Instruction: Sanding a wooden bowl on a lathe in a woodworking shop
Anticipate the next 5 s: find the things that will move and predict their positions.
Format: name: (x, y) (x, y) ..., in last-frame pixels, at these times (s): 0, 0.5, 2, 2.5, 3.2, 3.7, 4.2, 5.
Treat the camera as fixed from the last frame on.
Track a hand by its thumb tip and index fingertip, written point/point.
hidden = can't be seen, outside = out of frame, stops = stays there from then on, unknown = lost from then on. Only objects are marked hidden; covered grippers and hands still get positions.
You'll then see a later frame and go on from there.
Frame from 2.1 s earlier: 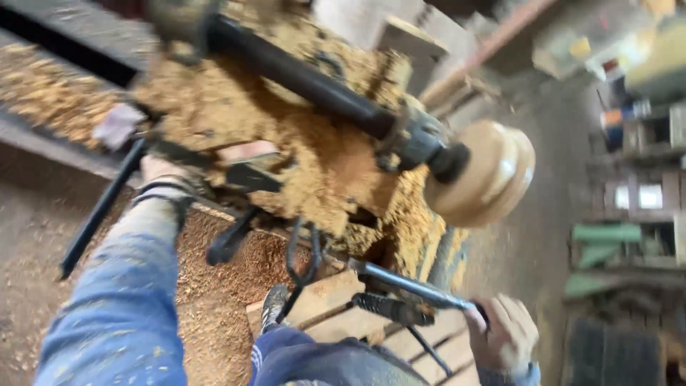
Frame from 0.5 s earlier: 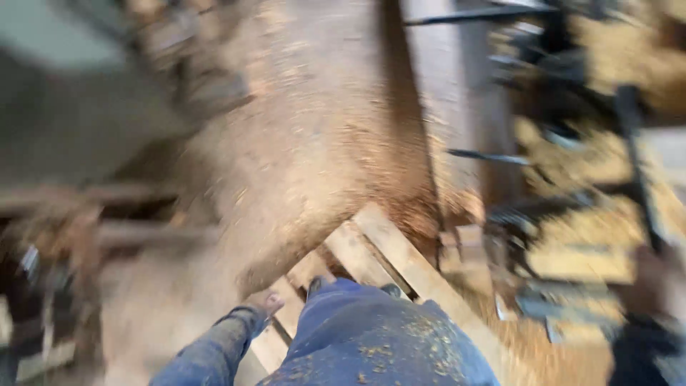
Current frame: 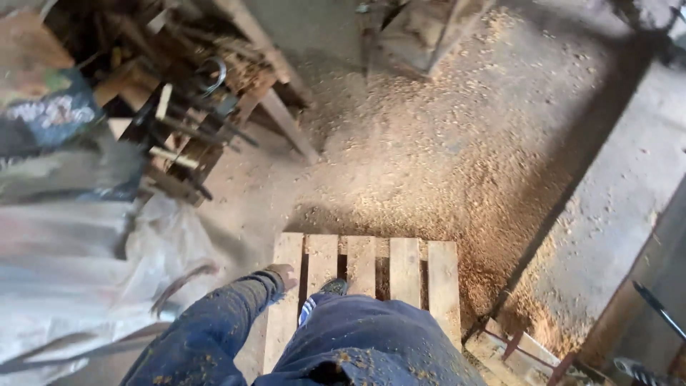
left hand: (299, 280)/(294, 270) (261, 295)/(257, 289) unknown

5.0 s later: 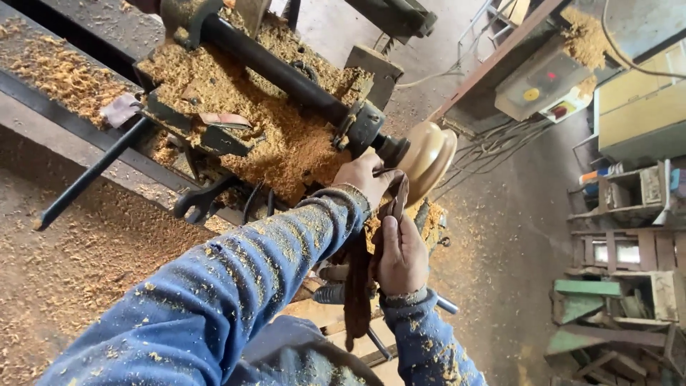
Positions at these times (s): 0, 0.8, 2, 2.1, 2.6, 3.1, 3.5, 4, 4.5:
brown cloth strip: (398, 193) (392, 193) (362, 252) (360, 253) (355, 272) (357, 268) (365, 267) (377, 271) (384, 274)
left hand: (401, 174)/(385, 172) (401, 173)/(387, 184) (383, 185)/(377, 190) (387, 186)/(381, 190) (397, 188)/(389, 186) (399, 191)/(390, 194) (406, 194)/(393, 197) (411, 200)/(398, 204) (413, 194)/(399, 201)
right hand: (395, 213)/(382, 229) (387, 212)/(376, 231) (376, 217)/(366, 215) (379, 220)/(371, 216) (381, 229)/(376, 210) (381, 231)/(379, 215) (391, 239)/(385, 225) (395, 241)/(388, 226) (400, 243)/(393, 221)

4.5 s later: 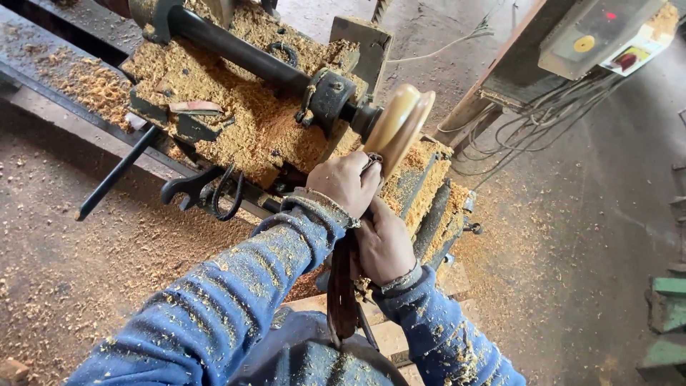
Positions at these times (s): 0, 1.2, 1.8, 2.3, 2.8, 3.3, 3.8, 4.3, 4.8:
brown cloth strip: (344, 255) (334, 246) (208, 289) (353, 143) (351, 129) (356, 137) (349, 137) (343, 146) (364, 162)
left hand: (377, 165)/(364, 174) (358, 148)/(356, 155) (178, 312)/(180, 283) (297, 187)/(332, 141) (349, 137)/(337, 119) (352, 136)/(347, 123) (350, 137)/(344, 138) (343, 134)/(342, 145) (364, 142)/(339, 149)
right hand: (360, 220)/(355, 196) (348, 216)/(350, 198) (236, 331)/(246, 300) (391, 145)/(383, 134) (354, 156)/(352, 146) (349, 165)/(349, 156) (345, 168)/(341, 150) (338, 167)/(335, 152) unknown

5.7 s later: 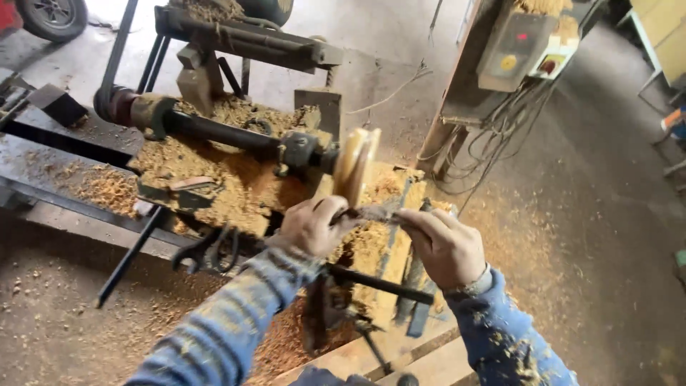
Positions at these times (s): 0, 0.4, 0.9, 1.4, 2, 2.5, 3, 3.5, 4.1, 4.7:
brown cloth strip: (372, 214) (424, 251) (427, 213) (406, 186) (356, 154) stops
left hand: (360, 218)/(344, 206) (399, 257)/(375, 268) (399, 238)/(380, 255) (390, 225)/(374, 228) (360, 188)/(358, 169) (350, 189)/(349, 168) (353, 180)/(345, 158) (356, 190)/(350, 175) (353, 185)/(344, 166) (352, 185)/(344, 170)
right hand: (403, 222)/(398, 214) (469, 252)/(467, 245) (465, 193)/(476, 187) (434, 143)/(437, 135) (365, 116)/(377, 122) (367, 118)/(378, 131) (367, 121)/(382, 131) (373, 115)/(386, 125) (369, 122)/(380, 132) (378, 121)/(391, 134)

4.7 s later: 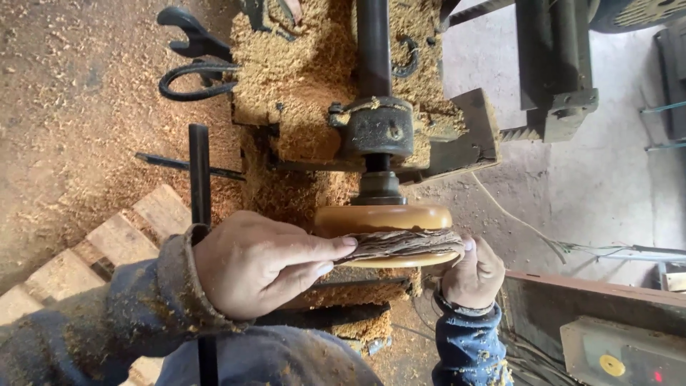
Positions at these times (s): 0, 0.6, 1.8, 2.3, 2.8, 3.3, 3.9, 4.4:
brown cloth strip: (399, 244) (397, 244) (397, 235) (396, 236) (397, 248) (382, 224) (392, 242) (412, 239)
left hand: (326, 267)/(350, 244) (323, 265)/(342, 244) (311, 251)/(332, 229) (314, 258)/(333, 232) (315, 288)/(327, 247) (291, 243)/(298, 237) (306, 253)/(339, 234) (339, 248)/(379, 237)
right hand: (469, 247)/(455, 268) (471, 245)/(460, 263) (474, 227)/(466, 235) (473, 229)/(470, 242) (482, 273)/(488, 242) (517, 284)/(506, 245) (475, 251)/(458, 240) (468, 247)/(461, 239)

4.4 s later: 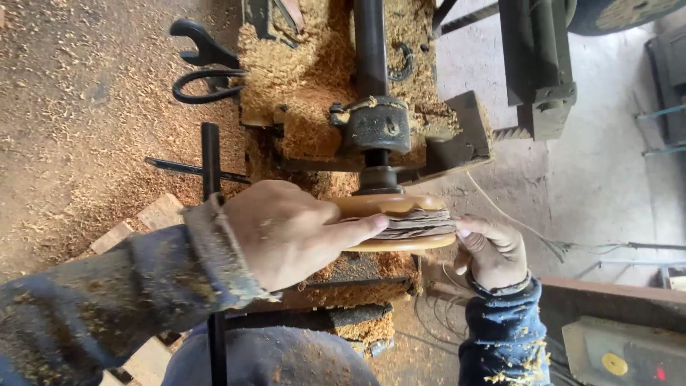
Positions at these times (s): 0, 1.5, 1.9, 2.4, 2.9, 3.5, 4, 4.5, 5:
brown cloth strip: (409, 224) (392, 226) (387, 214) (397, 227) (417, 230) (373, 254) (360, 249) (340, 239) (357, 254)
left hand: (341, 229)/(377, 218) (313, 234)/(339, 219) (310, 221)/(333, 199) (325, 250)/(342, 231) (340, 246)/(361, 238) (349, 258)/(363, 249) (357, 267)/(354, 256) (356, 252)/(332, 243) (345, 280)/(347, 267)
right hand: (463, 234)/(456, 227) (473, 237)/(455, 225) (461, 229)/(451, 218) (464, 247)/(464, 236) (468, 248)/(475, 244) (362, 287)/(372, 284) (328, 274)/(335, 280) (328, 271)/(335, 270) (343, 278)/(346, 275)

